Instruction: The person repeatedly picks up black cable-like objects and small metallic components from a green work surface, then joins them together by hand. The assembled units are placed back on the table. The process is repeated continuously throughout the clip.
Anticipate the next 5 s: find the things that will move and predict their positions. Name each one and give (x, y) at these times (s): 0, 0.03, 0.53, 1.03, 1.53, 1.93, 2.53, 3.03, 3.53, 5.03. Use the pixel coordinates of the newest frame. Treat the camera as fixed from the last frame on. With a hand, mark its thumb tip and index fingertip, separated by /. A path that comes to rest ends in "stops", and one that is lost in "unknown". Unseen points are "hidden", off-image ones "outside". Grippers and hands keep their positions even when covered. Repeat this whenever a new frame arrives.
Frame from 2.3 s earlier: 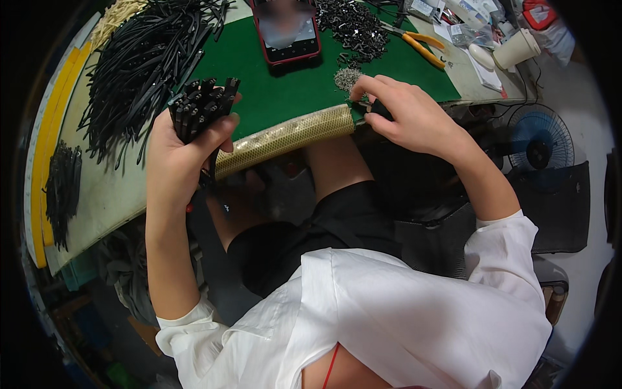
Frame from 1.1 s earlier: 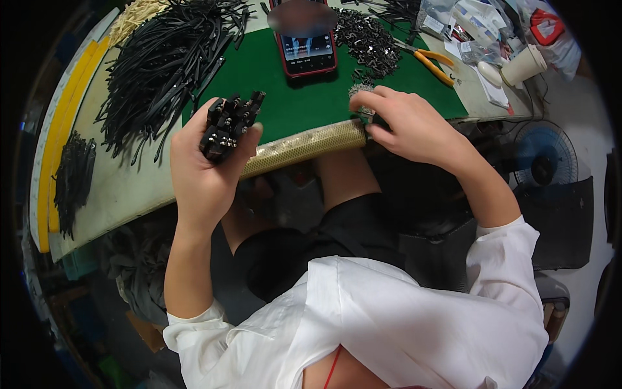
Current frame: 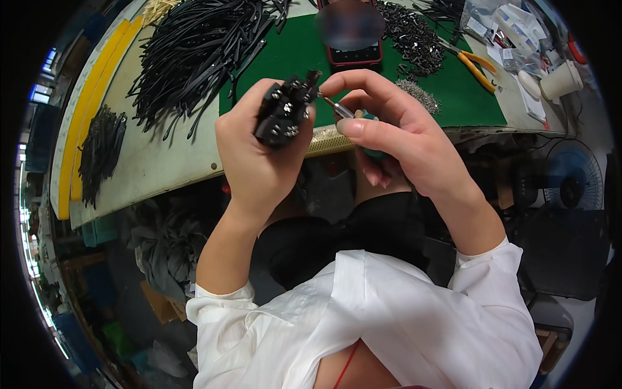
green-handled screwdriver: (360, 124) (359, 125) (354, 151) (375, 134) (445, 109) (432, 118) (428, 121) (419, 119) (417, 113) (420, 127)
thick bundle of black eyeglass temples: (286, 113) (288, 115) (312, 153) (247, 59) (278, 64) (237, 35) (262, 65) (265, 69) (266, 91) (216, 80)
left hand: (309, 111)/(299, 93) (311, 112)/(301, 93) (314, 142)/(306, 106) (239, 55)/(235, 46) (255, 68)/(254, 62) (257, 48)/(256, 41) (290, 78)/(289, 58) (302, 81)/(303, 49) (311, 103)/(308, 80) (206, 91)/(204, 85)
right hand: (345, 124)/(326, 96) (345, 125)/(326, 97) (344, 131)/(340, 112) (357, 143)/(361, 102) (430, 110)/(430, 89) (427, 123)/(420, 102) (424, 126)/(414, 108) (419, 122)/(410, 105) (415, 121)/(403, 100) (400, 131)/(406, 96)

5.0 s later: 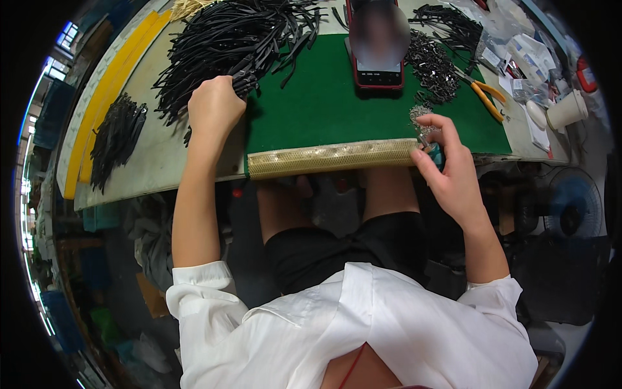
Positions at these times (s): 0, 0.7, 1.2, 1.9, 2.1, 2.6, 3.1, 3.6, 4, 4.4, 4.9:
green-handled screwdriver: (432, 151) (443, 141) (440, 146) (431, 146) (426, 142) (427, 143) (392, 156) (390, 175) (367, 152) (410, 161) (419, 160)
thick bundle of black eyeglass temples: (243, 86) (275, 89) (292, 103) (274, 100) (278, 99) (292, 107) (318, 152) (329, 180) (329, 153) (137, 117) (145, 122)
left hand: (233, 95)/(231, 89) (302, 103)/(294, 92) (308, 113)/(304, 98) (313, 116)/(313, 89) (323, 117)/(319, 91) (331, 130)/(331, 105) (346, 134)/(342, 110) (371, 164)/(345, 124) (336, 155)/(336, 124) (144, 117)/(128, 122) (123, 101)/(105, 115)
right hand: (414, 153)/(422, 121) (438, 146)/(434, 130) (439, 150)/(432, 132) (430, 151)/(422, 134) (425, 148)/(419, 132) (428, 150)/(416, 131) (388, 153)/(365, 126) (389, 147)/(368, 135) (354, 161)/(366, 122) (395, 167)/(396, 133) (403, 162)/(402, 145)

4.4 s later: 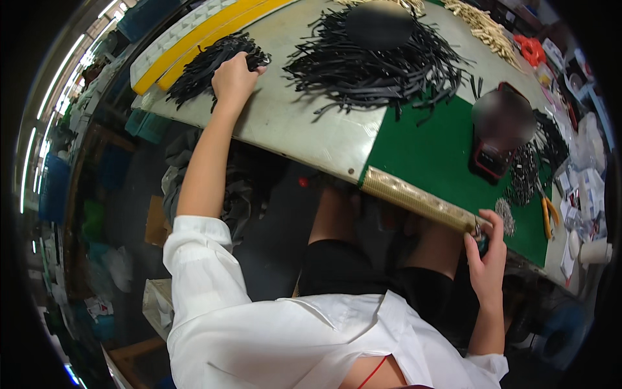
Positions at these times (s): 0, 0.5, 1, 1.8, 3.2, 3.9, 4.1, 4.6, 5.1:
green-handled screwdriver: (481, 239) (486, 241) (483, 237) (479, 239) (511, 249) (502, 248) (508, 245) (508, 247) (504, 240)
small bunch of black eyeglass temples: hidden hidden hidden hidden (396, 128) (438, 154) (446, 155) (447, 169) (454, 172)
left hand: (266, 65)/(247, 60) (241, 38)/(214, 40) (297, 22)/(291, 12) (367, 112)/(381, 88) (419, 116)/(421, 113) (445, 168)/(449, 162) (449, 167)/(447, 174) (449, 178)/(454, 162) (454, 186)/(459, 171)
right hand: (468, 238)/(482, 212) (473, 236)/(478, 222) (467, 233)/(475, 218) (465, 237)/(471, 221) (504, 248)/(518, 220) (498, 252)/(501, 236) (501, 250)/(504, 233) (501, 250)/(504, 234) (501, 246)/(502, 229)

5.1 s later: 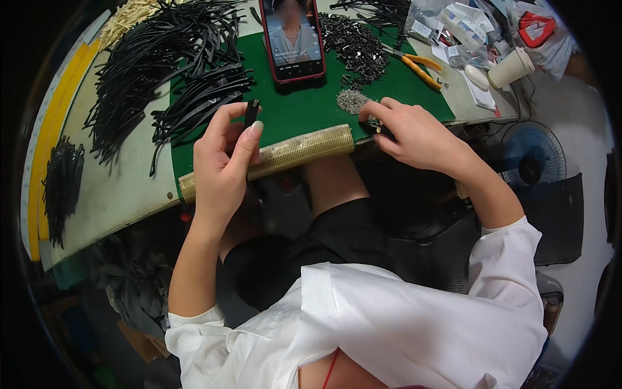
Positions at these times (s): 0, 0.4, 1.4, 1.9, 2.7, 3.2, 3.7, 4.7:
green-handled screwdriver: (379, 127) (356, 136) (313, 153) (343, 142) (392, 126) (386, 125) (381, 121) (299, 143)
small bunch of black eyeglass temples: (251, 117) (267, 124) (273, 122) (259, 122) (239, 123) (246, 132) (252, 141) (272, 134)
left hand: (260, 129)/(258, 110) (272, 131)/(269, 115) (268, 131)/(271, 119) (210, 108)/(211, 90) (247, 132)/(250, 108) (252, 144)/(259, 119) (265, 142)/(264, 132) (259, 151)/(266, 125)
right hand: (380, 135)/(368, 119) (348, 142)/(332, 122) (302, 130)/(297, 125) (329, 151)/(334, 110) (389, 134)/(379, 117) (384, 132)/(374, 116) (375, 128)/(359, 111) (293, 158)/(301, 121)

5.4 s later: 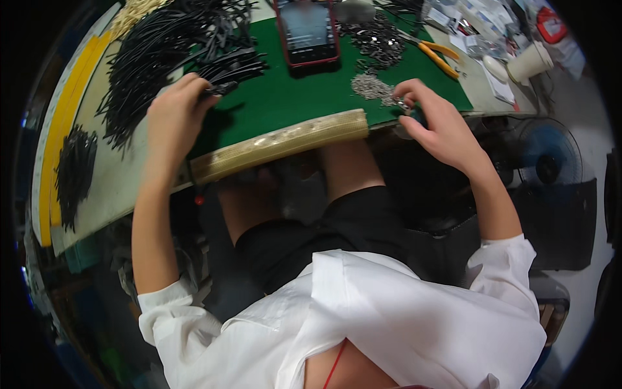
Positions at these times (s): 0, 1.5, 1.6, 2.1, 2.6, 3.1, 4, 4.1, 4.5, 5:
green-handled screwdriver: (411, 111) (361, 124) (354, 125) (335, 133) (323, 124) (401, 110) (403, 113) (402, 111) (395, 107) (333, 132)
small bunch of black eyeglass temples: (214, 90) (279, 115) (282, 119) (290, 123) (292, 128) (197, 100) (214, 97) (216, 97) (231, 109) (283, 133)
left hand: (212, 95)/(206, 87) (281, 126)/(283, 95) (282, 128)/(286, 96) (277, 137)/(289, 98) (274, 136)/(285, 104) (203, 100)/(192, 96) (229, 100)/(229, 69) (229, 103)/(231, 69) (247, 113)/(249, 86) (272, 135)/(284, 100)
right hand: (405, 119)/(402, 95) (351, 129)/(332, 108) (341, 132)/(321, 109) (325, 125)/(307, 106) (308, 133)/(318, 95) (397, 120)/(392, 95) (401, 120)/(394, 104) (400, 119)/(392, 102) (398, 114)/(385, 98) (325, 134)/(305, 106)

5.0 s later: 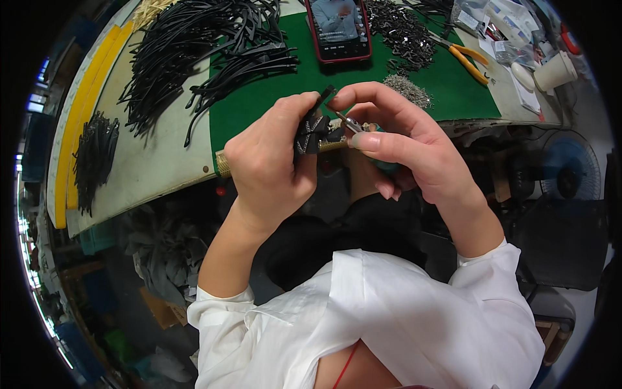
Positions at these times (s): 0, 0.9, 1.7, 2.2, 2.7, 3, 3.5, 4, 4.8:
green-handled screwdriver: (364, 134) (372, 83) (427, 103) (422, 111) (409, 110) (406, 109) (360, 132) (349, 132) (439, 116)
small bunch of black eyeglass temples: (313, 131) (221, 62) (245, 42) (235, 25) (250, 99) (264, 107) (309, 132) (313, 140) (267, 66)
left hand: (301, 133)/(316, 98) (222, 72)/(218, 46) (247, 42)/(249, 30) (262, 18)/(259, 6) (281, 97)/(274, 70) (290, 110)/(279, 81) (301, 121)/(307, 96) (301, 131)/(307, 100) (249, 68)/(266, 58)
right hand: (357, 136)/(336, 105) (373, 84)/(343, 50) (427, 109)/(420, 87) (419, 118)/(409, 101) (409, 116)/(399, 100) (408, 117)/(396, 100) (347, 136)/(328, 105) (341, 125)/(342, 101) (422, 118)/(427, 86)

